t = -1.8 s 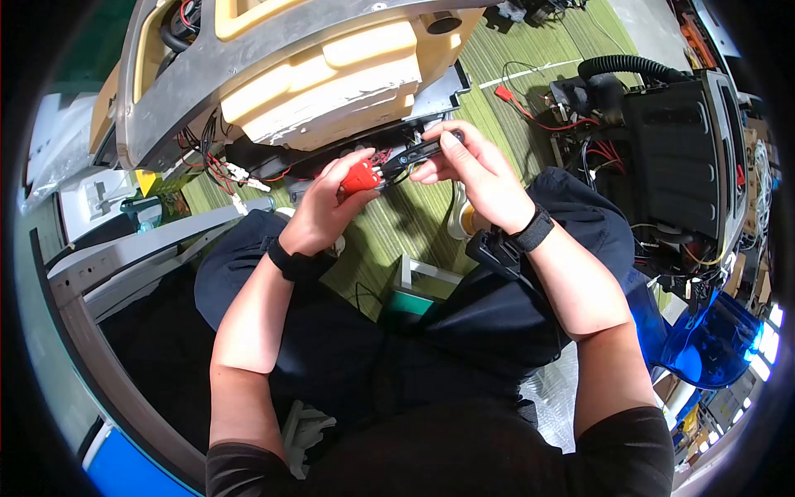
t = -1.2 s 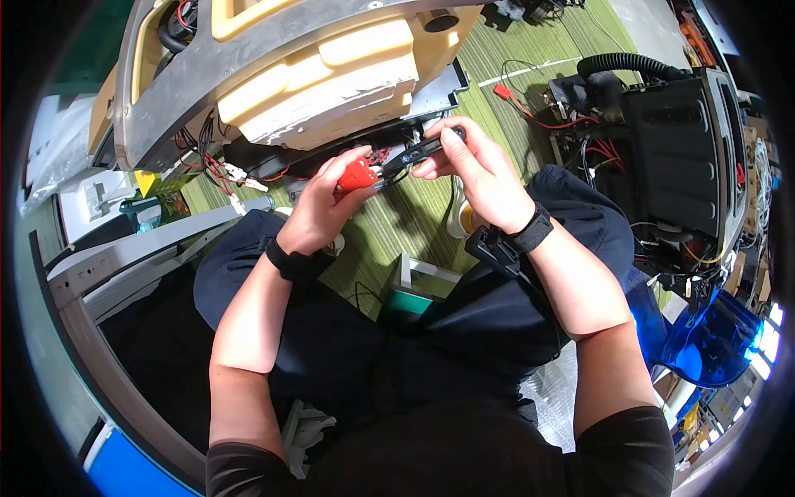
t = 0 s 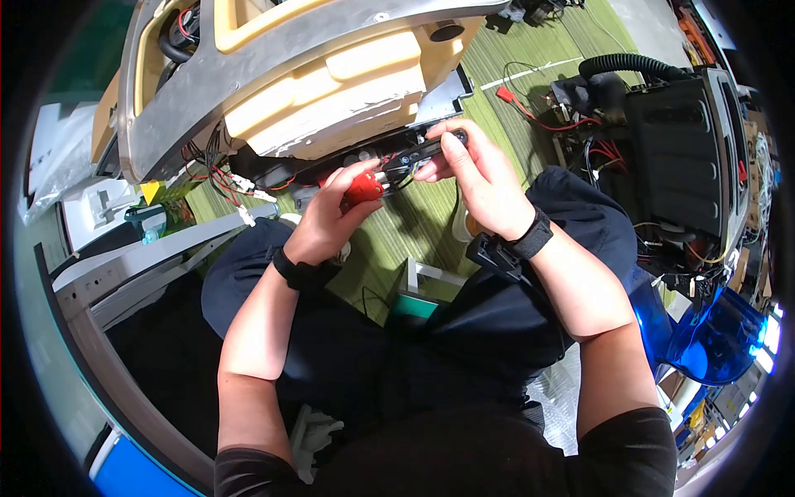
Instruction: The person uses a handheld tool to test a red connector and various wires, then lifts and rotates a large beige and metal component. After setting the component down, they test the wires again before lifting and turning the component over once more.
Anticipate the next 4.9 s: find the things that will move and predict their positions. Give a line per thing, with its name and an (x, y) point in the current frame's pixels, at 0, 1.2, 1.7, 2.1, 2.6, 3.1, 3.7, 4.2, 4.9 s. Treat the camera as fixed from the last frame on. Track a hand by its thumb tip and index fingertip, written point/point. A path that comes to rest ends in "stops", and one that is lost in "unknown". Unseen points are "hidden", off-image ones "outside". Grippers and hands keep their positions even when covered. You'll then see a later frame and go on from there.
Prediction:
black voltage tester pen: (422, 152) (417, 156) (419, 152) (419, 153) (421, 158) (420, 160) (412, 177) (421, 160) (428, 151)
left hand: (377, 207)/(375, 161) (378, 207)/(368, 159) (376, 202)/(358, 180) (377, 204)/(362, 178) (374, 197)/(357, 170) (372, 198)/(355, 170) (372, 196)/(354, 170) (374, 199)/(359, 168) (376, 194)/(364, 162)
right hand: (449, 137)/(432, 139) (444, 142)/(427, 143) (446, 133)/(426, 138) (444, 138)/(426, 139) (447, 145)/(435, 143) (440, 153)/(432, 146) (421, 187)/(418, 163) (440, 154)/(432, 147) (455, 136)/(435, 137)

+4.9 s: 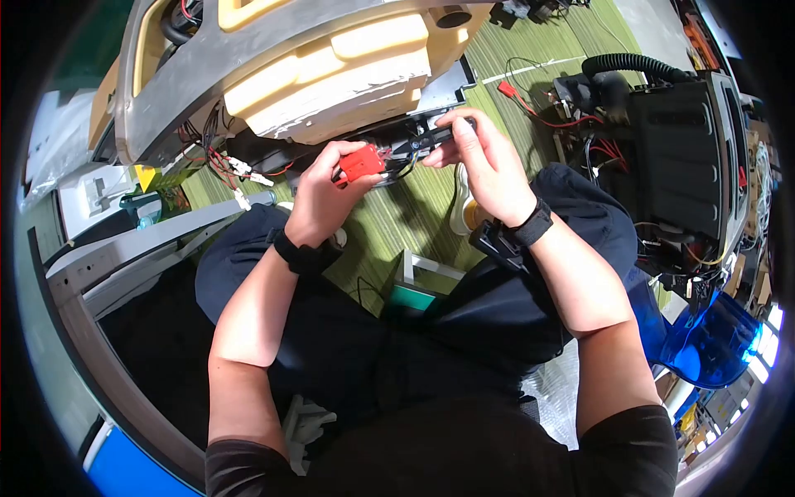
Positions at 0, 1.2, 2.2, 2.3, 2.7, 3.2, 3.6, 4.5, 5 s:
black voltage tester pen: (431, 138) (454, 129) (611, 137) (611, 134) (601, 130) (576, 186) (555, 264) (517, 284) (509, 278)
red power connector: (361, 163) (376, 160) (436, 143) (435, 142) (442, 146) (425, 140) stops
left hand: (376, 180)/(364, 149) (396, 178)/(383, 143) (432, 154)/(436, 141) (431, 153)/(437, 133) (437, 169)/(447, 145) (394, 293)/(395, 273) (295, 259)/(297, 249) (273, 251)/(269, 243) (276, 251)/(267, 242)
right hand: (459, 123)/(439, 124) (483, 118)/(462, 117) (663, 143)/(634, 126) (662, 139)/(632, 122) (653, 137)/(624, 120) (620, 191)/(591, 179) (584, 264)/(561, 265) (541, 274)/(520, 282) (531, 265)/(513, 273)

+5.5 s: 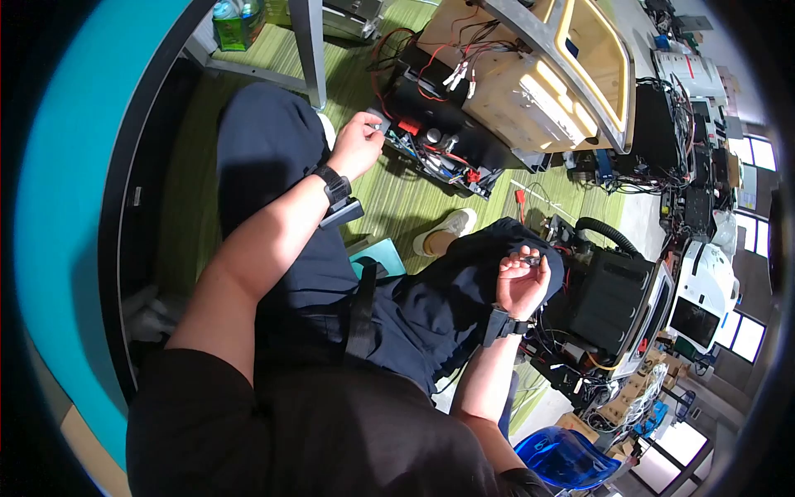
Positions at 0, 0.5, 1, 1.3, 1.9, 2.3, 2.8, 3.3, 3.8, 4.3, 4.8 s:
black voltage tester pen: (528, 260) (527, 259) (529, 259) (532, 264) (538, 270) stops
large beige and metal machine body: (532, 84) (532, 84) (532, 84) (532, 84) (550, 72) (539, 61) (541, 62) (538, 61) (539, 69) (538, 80) (541, 81)
left hand: (379, 135)/(378, 124) (381, 140)/(382, 128) (473, 73)/(472, 54) (523, 3)/outside (608, 168)/(628, 136) (605, 151)/(611, 109) (601, 148)/(609, 112) (598, 144)/(608, 112) (596, 155)/(613, 125) (594, 178)/(619, 143) (580, 180)/(623, 150)
right hand: (546, 259)/(538, 255) (548, 257)/(538, 254) (552, 259)/(541, 257) (555, 265)/(545, 262) (557, 270)/(551, 267) stops

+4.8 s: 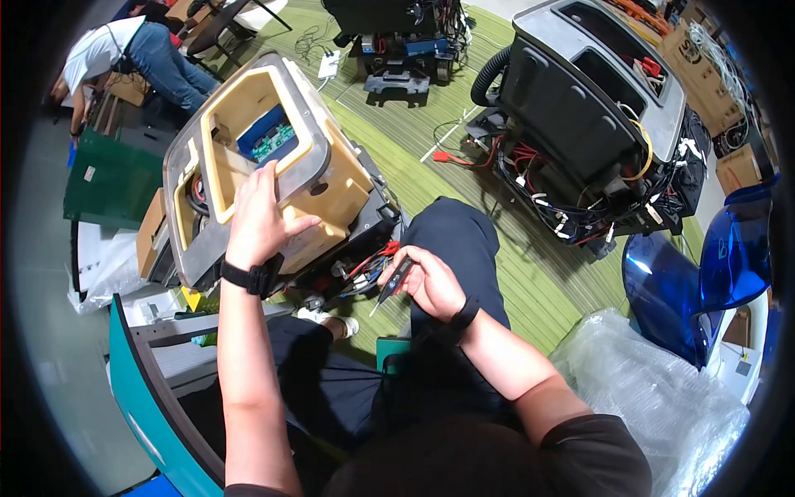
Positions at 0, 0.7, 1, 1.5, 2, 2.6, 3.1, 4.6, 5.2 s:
black voltage tester pen: (395, 280) (396, 271) (409, 267) (404, 275) (394, 282) (375, 286) (369, 290) (334, 264) (331, 262)
large beige and metal machine body: (263, 184) (279, 168) (275, 167) (262, 164) (252, 161) (250, 163) (241, 167) stops
left hand: (306, 219)/(274, 162) (309, 209)/(280, 148) (304, 201)/(275, 142) (293, 178)/(259, 131) (286, 168)/(252, 126) (279, 155)/(246, 123) (276, 154)/(242, 122) (256, 290)/(256, 287) (317, 312)/(309, 302)
right hand: (413, 248)/(398, 262) (405, 243)/(397, 253) (418, 245)/(408, 257) (417, 245)/(405, 260) (410, 251)/(396, 266) (387, 253)/(375, 271) (380, 260)/(368, 275) (335, 246)/(328, 260) (338, 246)/(327, 258)

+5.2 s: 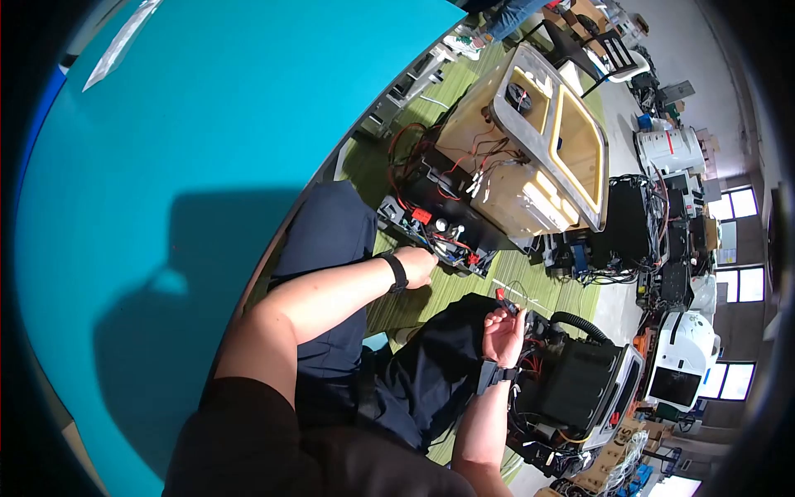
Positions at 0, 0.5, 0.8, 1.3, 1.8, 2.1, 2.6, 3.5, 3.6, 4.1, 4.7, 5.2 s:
black voltage tester pen: (509, 307) (513, 313) (522, 331) (531, 376) (522, 353) (526, 358) (527, 355) (513, 327) (511, 326) (512, 326) (519, 333) (523, 335)
left hand: (427, 282)/(427, 266) (417, 272)/(417, 253) (392, 238)/(387, 227) (407, 252)/(404, 242) (439, 279)/(440, 265) (444, 303)/(447, 290) (414, 301)/(419, 287) (407, 302)/(411, 285) (409, 302)/(412, 285) (426, 257)/(424, 259) (424, 218)/(405, 211) (421, 219)/(413, 212)
right hand: (527, 312)/(518, 307) (530, 319)/(520, 314) (540, 340)/(531, 333) (549, 383)/(541, 378) (541, 360)/(533, 356) (544, 363)/(537, 359) (544, 360)/(537, 356) (533, 330)/(524, 326) (532, 329)/(524, 325) (534, 329)/(525, 325) (539, 333)/(531, 328) (542, 337)/(534, 332)

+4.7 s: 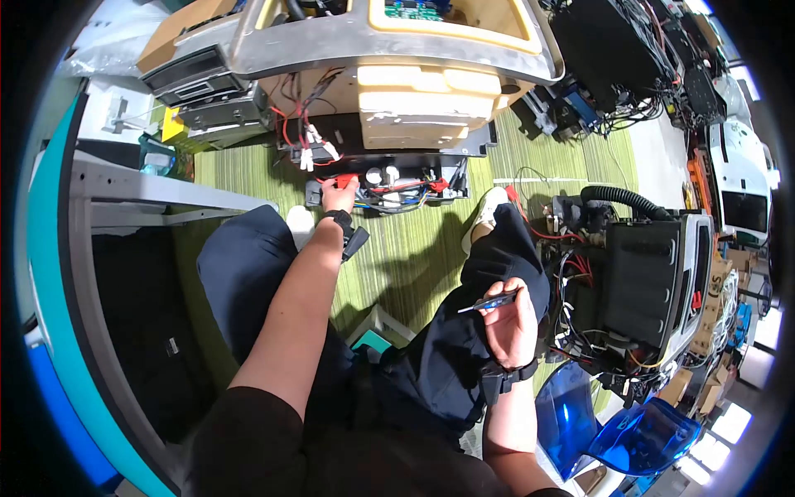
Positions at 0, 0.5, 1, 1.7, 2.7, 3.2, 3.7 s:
black voltage tester pen: (493, 302) (498, 306) (503, 310) (502, 316) (458, 306) stops
red power connector: (345, 180) (351, 178) (352, 178) (315, 194) (247, 160) (233, 160) (238, 162)
left hand: (355, 180)/(336, 182) (348, 185)/(339, 183) (367, 187)/(337, 174) (323, 199)/(314, 186) (226, 156)/(229, 154) (204, 159)/(217, 153) (212, 160)/(225, 154)
right hand: (528, 289)/(510, 287) (533, 294)/(517, 293) (535, 297)/(520, 296) (538, 314)/(522, 311) (491, 307)/(474, 303) stops

